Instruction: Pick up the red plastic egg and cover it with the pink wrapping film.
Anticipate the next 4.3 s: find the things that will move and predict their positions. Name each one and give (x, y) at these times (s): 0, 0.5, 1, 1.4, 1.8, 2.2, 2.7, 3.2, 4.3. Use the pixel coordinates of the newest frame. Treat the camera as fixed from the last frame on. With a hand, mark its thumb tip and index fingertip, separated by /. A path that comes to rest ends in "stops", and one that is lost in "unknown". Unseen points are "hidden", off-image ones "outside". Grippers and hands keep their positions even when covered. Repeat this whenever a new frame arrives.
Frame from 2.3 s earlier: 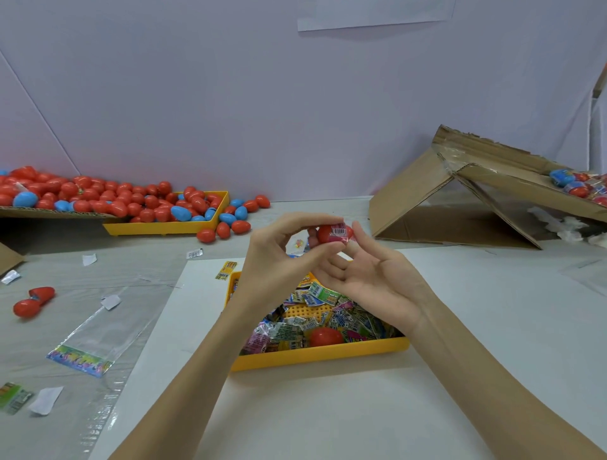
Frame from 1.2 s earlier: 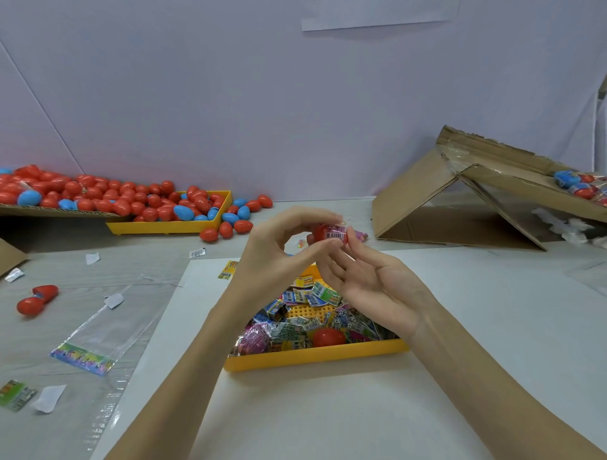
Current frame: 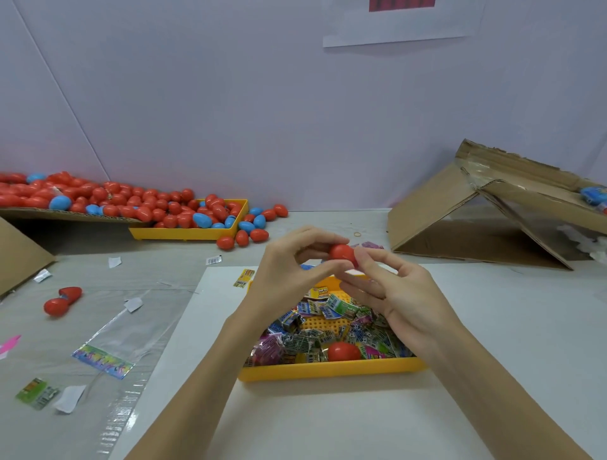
red plastic egg: (342, 255) (346, 256) (335, 243) (349, 256) (347, 258) (348, 258) (347, 258) (346, 256) (336, 247)
pink wrapping film: (357, 254) (360, 255) (370, 247) (368, 256) (366, 257) (365, 257) (364, 257) (359, 253) (355, 246)
left hand: (348, 263)/(344, 239) (352, 257)/(348, 241) (333, 237)/(338, 220) (350, 252)/(358, 234) (349, 255)/(356, 236) (351, 258)/(356, 239) (352, 259)/(355, 239) (355, 264)/(350, 238) (343, 247)/(345, 233)
right hand: (357, 251)/(349, 252) (362, 250)/(346, 249) (385, 237)/(373, 240) (375, 235)/(365, 242) (368, 236)/(363, 243) (372, 236)/(364, 245) (372, 236)/(362, 252) (366, 243)/(360, 241) (379, 232)/(361, 241)

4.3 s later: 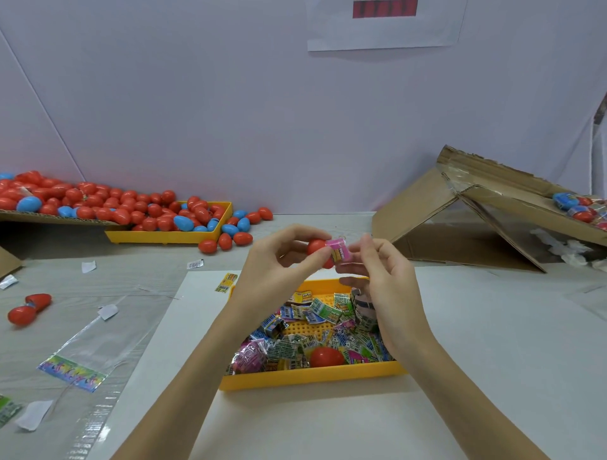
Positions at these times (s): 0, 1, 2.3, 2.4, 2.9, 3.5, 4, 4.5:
red plastic egg: (320, 251) (320, 251) (317, 248) (318, 249) (321, 244) (328, 242) stops
pink wrapping film: (339, 250) (335, 245) (336, 247) (337, 248) (340, 239) stops
right hand: (362, 236)/(345, 245) (344, 247)/(339, 252) (336, 252)/(334, 241) (335, 253)/(331, 245) (346, 254)/(333, 244) (347, 247)/(330, 247) (349, 248)/(330, 254) (354, 245)/(336, 248)

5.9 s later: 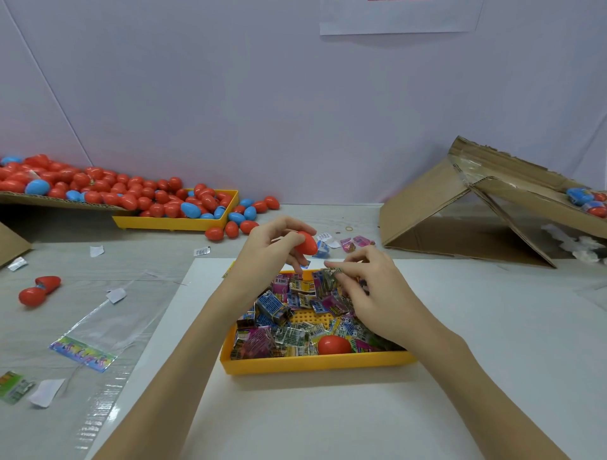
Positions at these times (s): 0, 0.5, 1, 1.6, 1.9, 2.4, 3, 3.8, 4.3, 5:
red plastic egg: (306, 244) (311, 254) (326, 260) (326, 261) (324, 260) (324, 260) (327, 249) (327, 246) (331, 244) (335, 253)
green wrapping film: hidden (337, 279) (351, 257) (344, 259) (343, 259) (343, 258) (342, 243) (343, 239) (344, 237) (353, 252)
left hand: (296, 236)/(310, 236) (302, 247)/(317, 248) (323, 255)/(333, 236) (325, 254)/(336, 242) (321, 252)/(336, 242) (322, 250)/(337, 244) (327, 249)/(335, 232) (327, 237)/(333, 227) (329, 238)/(337, 222) (333, 253)/(341, 229)
right hand: (338, 273)/(323, 268) (336, 270)/(335, 269) (355, 249)/(355, 227) (348, 254)/(346, 234) (353, 249)/(346, 233) (356, 247)/(347, 235) (344, 249)/(352, 241) (354, 235)/(356, 230) (349, 246)/(353, 230) (348, 261)/(340, 260)

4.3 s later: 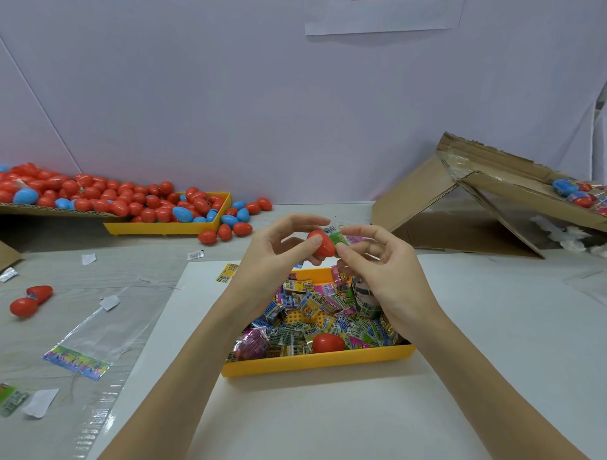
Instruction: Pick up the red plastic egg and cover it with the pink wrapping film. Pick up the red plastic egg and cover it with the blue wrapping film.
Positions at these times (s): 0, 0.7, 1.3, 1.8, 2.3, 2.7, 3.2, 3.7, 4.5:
red plastic egg: (322, 244) (326, 252) (326, 244) (324, 245) (325, 250) (333, 239) (334, 246) (340, 252) (355, 212)
green wrapping film: (335, 236) (343, 250) (343, 240) (342, 242) (341, 249) (344, 242) (342, 248) (343, 249) (354, 212)
left hand: (320, 237)/(326, 221) (324, 252)/(331, 228) (325, 248)/(331, 226) (326, 246)/(331, 231) (330, 259)/(328, 231) (334, 250)/(333, 218) (336, 253)/(336, 219) (332, 243)/(340, 224) (310, 220)/(317, 204)
right hand: (339, 244)/(343, 229) (339, 260)/(331, 258) (341, 252)/(332, 249) (336, 252)/(329, 248) (335, 256)/(321, 259) (347, 235)/(328, 245) (338, 239)/(313, 256) (344, 233)/(318, 247) (359, 220)/(356, 211)

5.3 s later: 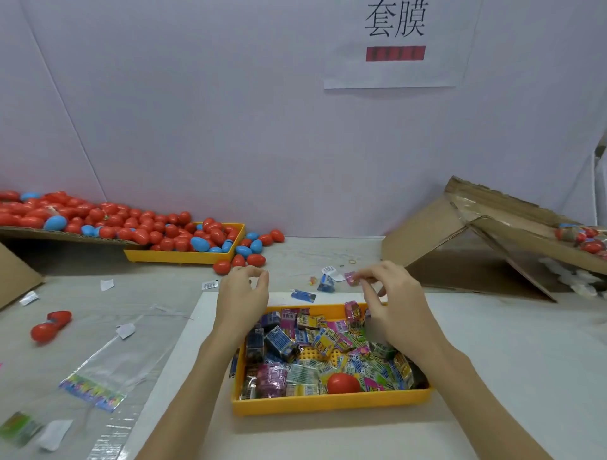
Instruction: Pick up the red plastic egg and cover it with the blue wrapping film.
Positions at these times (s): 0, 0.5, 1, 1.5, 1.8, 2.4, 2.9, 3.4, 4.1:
red plastic egg: (255, 260) (257, 260) (263, 257) (270, 261) (299, 275) (296, 305) (289, 309) (298, 301) (327, 305)
blue wrapping film: hidden hidden hidden (329, 336) (336, 314) (339, 302) (327, 309) (331, 301) (344, 289)
left hand: (262, 269)/(263, 269) (257, 266)/(257, 249) (267, 263)/(259, 240) (275, 259)/(275, 248) (317, 277)/(309, 260) (292, 282)/(309, 306) (325, 305)/(320, 307) (311, 292)/(322, 282) (330, 308)/(333, 288)
right hand: (363, 282)/(354, 279) (354, 297)/(345, 294) (319, 338)/(310, 323) (334, 324)/(323, 320) (340, 311)/(331, 310) (344, 296)/(348, 321) (350, 284)/(332, 296) (335, 301)/(335, 296) (346, 285)/(341, 288)

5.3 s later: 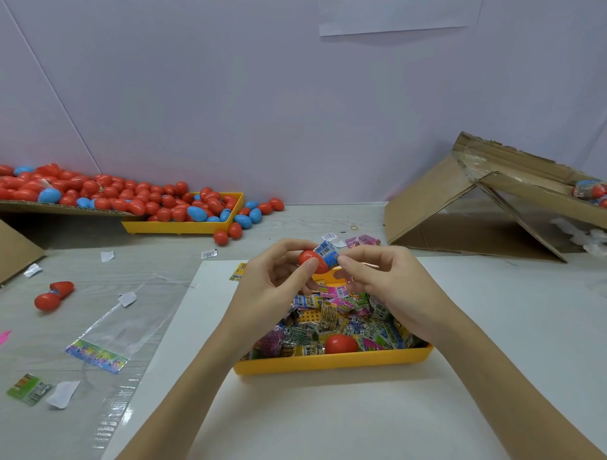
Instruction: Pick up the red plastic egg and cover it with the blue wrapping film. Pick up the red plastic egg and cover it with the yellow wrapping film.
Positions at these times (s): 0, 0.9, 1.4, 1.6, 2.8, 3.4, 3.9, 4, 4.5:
red plastic egg: (313, 262) (313, 255) (316, 261) (320, 264) (491, 137) (587, 175) stops
blue wrapping film: (326, 253) (328, 252) (328, 258) (328, 265) (483, 140) (595, 171) stops
red plastic egg: (235, 230) (235, 230) (235, 230) (235, 230) (235, 230) (246, 227) (253, 225) (254, 225) (282, 263)
left hand: (314, 263)/(318, 248) (318, 259)/(318, 237) (317, 275)/(315, 235) (312, 274)/(317, 237) (298, 265)/(303, 258) (243, 228)/(246, 229) (247, 227)/(248, 217) (266, 227)/(261, 213) (299, 277)/(291, 250)
right hand: (341, 257)/(331, 260) (331, 256)/(319, 258) (324, 255)/(310, 272) (324, 258)/(309, 271) (476, 159)/(496, 111) (349, 264)/(340, 263) (348, 266)/(338, 267) (345, 270)/(332, 268) (319, 316)/(319, 299)

